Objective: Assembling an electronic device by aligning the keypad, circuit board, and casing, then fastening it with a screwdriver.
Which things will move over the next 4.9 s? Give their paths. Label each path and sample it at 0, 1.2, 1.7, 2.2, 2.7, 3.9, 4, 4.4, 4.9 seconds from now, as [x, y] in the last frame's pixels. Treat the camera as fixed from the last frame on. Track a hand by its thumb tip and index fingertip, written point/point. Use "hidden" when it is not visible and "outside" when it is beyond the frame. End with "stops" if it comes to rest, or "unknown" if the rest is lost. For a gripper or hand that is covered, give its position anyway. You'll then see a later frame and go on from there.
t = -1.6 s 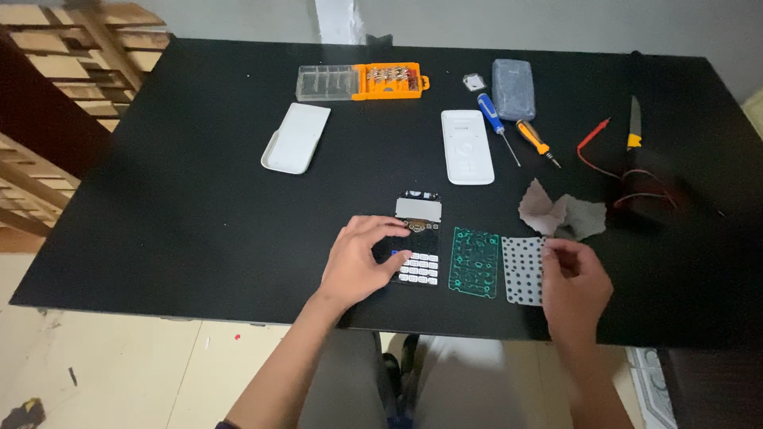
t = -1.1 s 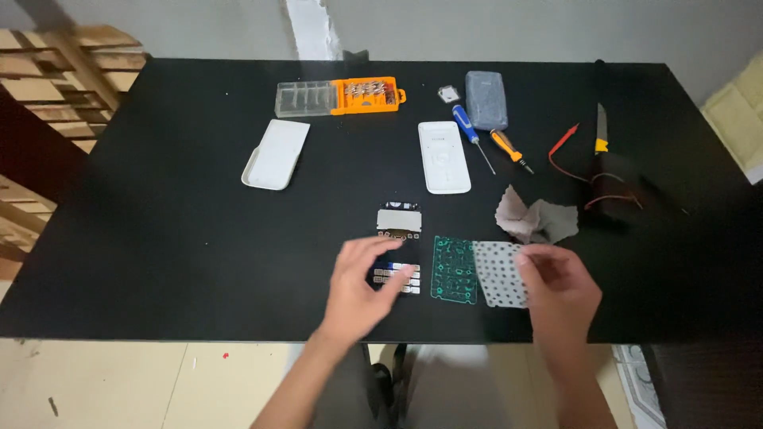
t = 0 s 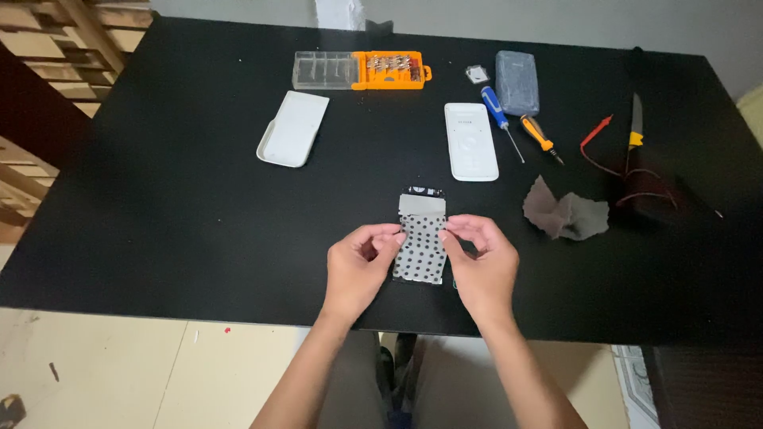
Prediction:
left hand: [401, 241]/[397, 230] [407, 284]/[404, 262] [408, 283]/[407, 270] [408, 282]/[404, 278] [414, 288]/[411, 275] stops
right hand: [443, 236]/[451, 218] [441, 235]/[451, 217] [446, 234]/[450, 225] [441, 244]/[448, 223] [441, 274]/[440, 266] [433, 280]/[433, 273] [432, 283]/[428, 275] stops

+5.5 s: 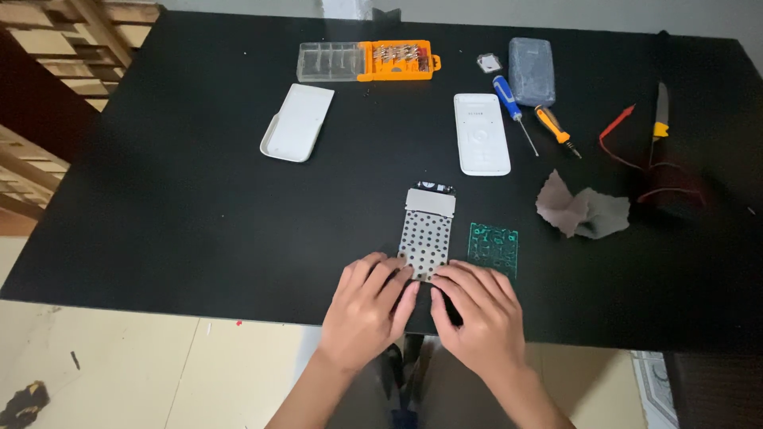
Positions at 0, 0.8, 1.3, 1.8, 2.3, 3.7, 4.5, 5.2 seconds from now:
green circuit board: [494, 250] [489, 261] [491, 305] [528, 290] [478, 309] [425, 249] stops
left hand: [417, 286]/[409, 271] [429, 301]/[430, 271] [439, 318]/[441, 281] [439, 299]/[433, 257] [433, 293]/[436, 283] [419, 214]/[414, 201] [431, 292]/[419, 218] [429, 290]/[418, 225]
right hand: [434, 289]/[435, 282] [474, 290]/[492, 256] [477, 355]/[494, 310] [551, 311]/[536, 301] [489, 330]/[478, 316] [441, 275]/[451, 253] [440, 275]/[450, 253] [449, 271]/[448, 237]

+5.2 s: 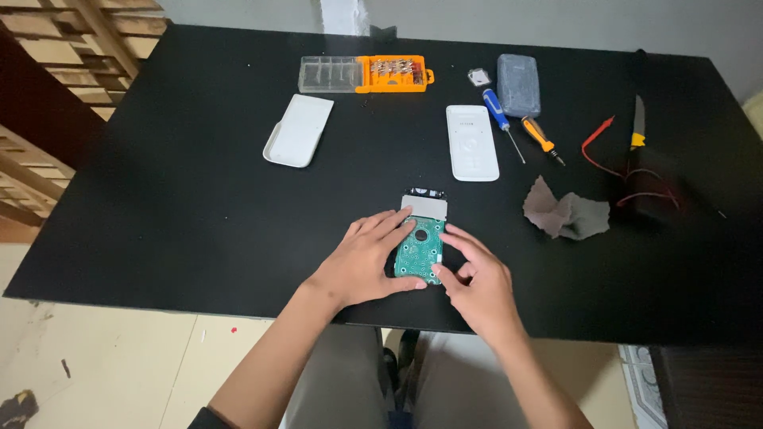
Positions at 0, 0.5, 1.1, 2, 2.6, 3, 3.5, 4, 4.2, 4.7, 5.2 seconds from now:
green circuit board: [420, 250] [421, 249] [425, 245] [423, 246] [425, 249] [431, 251] [436, 249] stops
white back casing with screw holes: [472, 143] [472, 143] [472, 143] [472, 143] [472, 143] [472, 143] [476, 139] [455, 136] [423, 123] [381, 174] [411, 225]
left hand: [424, 286]/[414, 226] [424, 285]/[417, 224] [414, 261]/[412, 220] [414, 264]/[409, 224] [414, 260]/[410, 226] [430, 225]/[431, 204] [486, 183]/[479, 176] [455, 170]/[479, 154] [431, 154]/[461, 127] [373, 216]/[351, 182] [395, 270]/[378, 237]
right hand: [442, 268]/[442, 236] [437, 270]/[431, 240] [438, 270]/[433, 243] [431, 272]/[432, 240] [431, 272]/[421, 238] [424, 277]/[426, 239] [431, 267]/[431, 253] [427, 270]/[430, 236] [426, 270]/[429, 236] [423, 272]/[451, 222] [416, 295]/[460, 216]

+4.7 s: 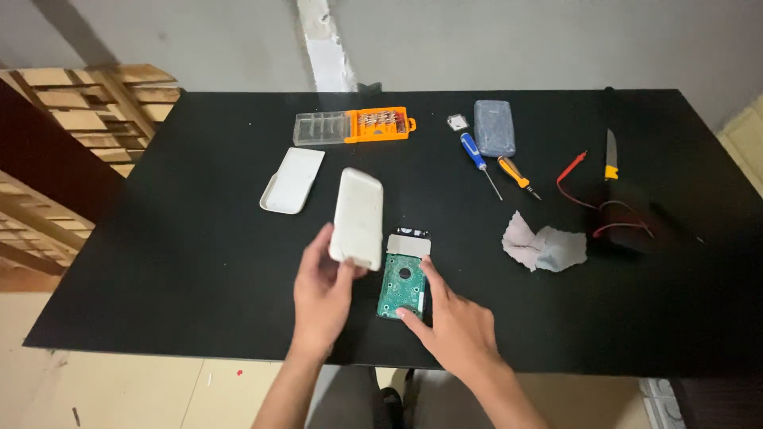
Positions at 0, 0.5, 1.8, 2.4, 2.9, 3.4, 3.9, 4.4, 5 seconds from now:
white back casing with screw holes: [358, 219] [389, 265] [401, 265] [405, 271] [403, 271] [405, 271] [404, 271] [404, 270] [403, 219]
left hand: [350, 259]/[331, 228] [374, 309]/[361, 277] [373, 304]/[374, 279] [386, 321]/[373, 292] [397, 308]/[384, 281] [382, 273]/[366, 261] [395, 272]/[389, 260] [396, 277]/[390, 260] [386, 209]/[385, 208]
right hand: [402, 310]/[427, 261] [396, 333]/[434, 254] [427, 278]/[445, 248] [419, 277]/[425, 248] [412, 275]/[425, 249] [412, 278]/[437, 249] [409, 279]/[433, 250] [417, 264]/[433, 248] [416, 206]/[427, 206]

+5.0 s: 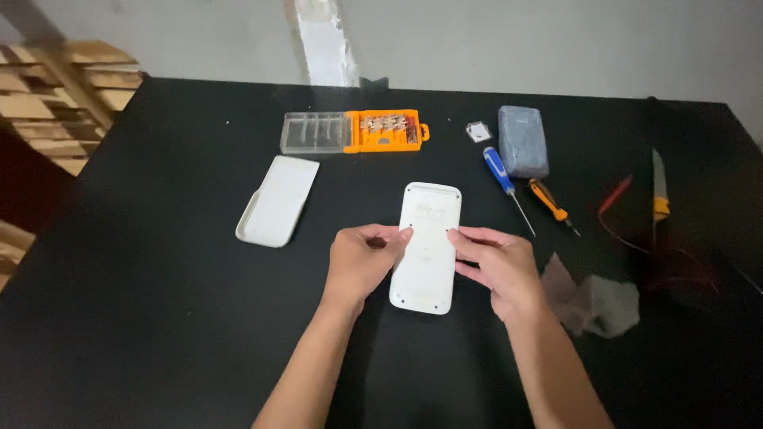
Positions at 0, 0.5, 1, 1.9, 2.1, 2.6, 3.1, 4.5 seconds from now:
white back casing with screw holes: [426, 248] [413, 192] [387, 198] [394, 191] [394, 195] [395, 210] [394, 211] [389, 180]
tiny screw: hidden hidden hidden hidden [349, 148] hidden hidden [413, 144]
left hand: [408, 237]/[404, 233] [391, 181]/[391, 157] [393, 165]/[401, 152] [407, 169]/[408, 152] [409, 169]/[410, 154] [411, 173]/[411, 159] [410, 174]/[409, 160] [405, 157]/[403, 142]
right hand: [444, 234]/[454, 230] [435, 180]/[439, 169] [410, 202]/[418, 196] [425, 120]/[426, 117] [361, 142]/[358, 142] [359, 154]/[356, 161] [359, 149]/[360, 158] [419, 154]/[421, 156]

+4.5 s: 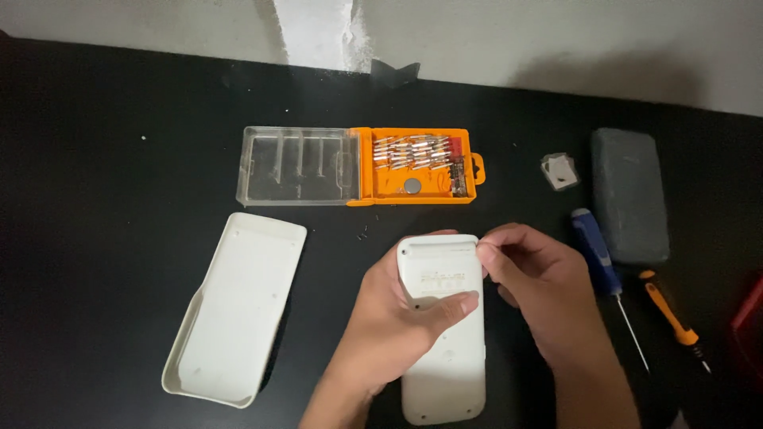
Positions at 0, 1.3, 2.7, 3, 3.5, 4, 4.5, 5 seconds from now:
blue-handled screwdriver: [597, 254] [597, 254] [751, 198] [741, 194] [702, 192] [636, 183] [569, 200] [550, 188]
right hand: [482, 249]/[485, 254] [610, 215]/[630, 205] outside/[716, 213] outside/[693, 214] outside/[668, 210] [743, 135]/[649, 154] [644, 197]/[618, 98] [603, 184]/[602, 103]

